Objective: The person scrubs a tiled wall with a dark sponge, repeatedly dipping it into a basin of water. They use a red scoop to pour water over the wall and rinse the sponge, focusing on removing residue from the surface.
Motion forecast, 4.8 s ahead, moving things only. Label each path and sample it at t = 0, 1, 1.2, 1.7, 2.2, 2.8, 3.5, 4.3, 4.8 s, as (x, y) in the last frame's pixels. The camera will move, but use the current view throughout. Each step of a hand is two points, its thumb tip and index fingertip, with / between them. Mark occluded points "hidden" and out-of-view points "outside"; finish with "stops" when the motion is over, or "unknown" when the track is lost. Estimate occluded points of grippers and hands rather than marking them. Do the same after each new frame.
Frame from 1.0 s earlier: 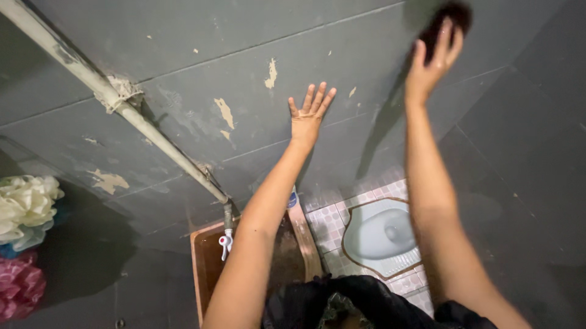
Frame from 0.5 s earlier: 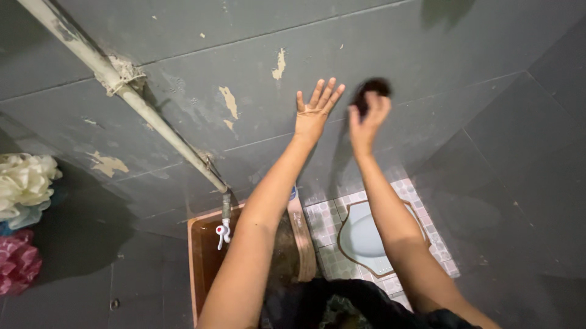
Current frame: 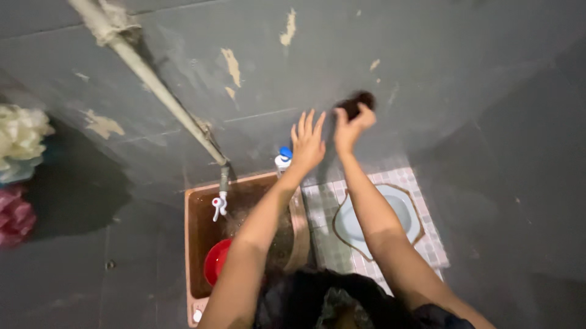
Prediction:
dark bristly scrubbing sponge: (355, 105) (313, 102) (352, 60) (330, 160) (278, 236) (279, 248) (323, 270) (387, 278) (412, 287)
red plastic water scoop: (223, 262) (223, 262) (223, 262) (223, 262) (223, 262) (212, 276) (245, 271) (317, 240) (384, 211)
left hand: (322, 143)/(323, 114) (295, 170)/(289, 144) (286, 173)/(279, 150) (286, 193)/(284, 185) (241, 266)/(253, 271) (234, 268)/(247, 271) (258, 276)/(257, 281) unknown
right hand: (346, 113)/(366, 106) (315, 113)/(311, 100) (324, 81)/(342, 65) (326, 150)/(330, 148) (291, 232)/(281, 227) (291, 248)/(281, 244) (336, 272)/(328, 268) (404, 279)/(391, 267) (432, 290)/(417, 275)

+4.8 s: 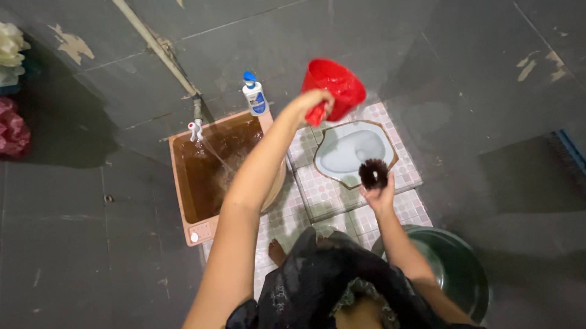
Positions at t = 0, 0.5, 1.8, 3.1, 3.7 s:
dark bristly scrubbing sponge: (374, 174) (363, 144) (348, 160) (327, 142) (345, 86)
red plastic water scoop: (333, 89) (341, 125) (293, 14) (232, 163) (253, 163)
left hand: (331, 100)/(328, 103) (332, 158)/(329, 158) (297, 7)/(297, 14) (262, 152)/(264, 154) outside
right hand: (390, 171)/(377, 163) (365, 134)/(357, 133) (356, 151)/(347, 150) (335, 130)/(328, 130) (350, 72)/(352, 72)

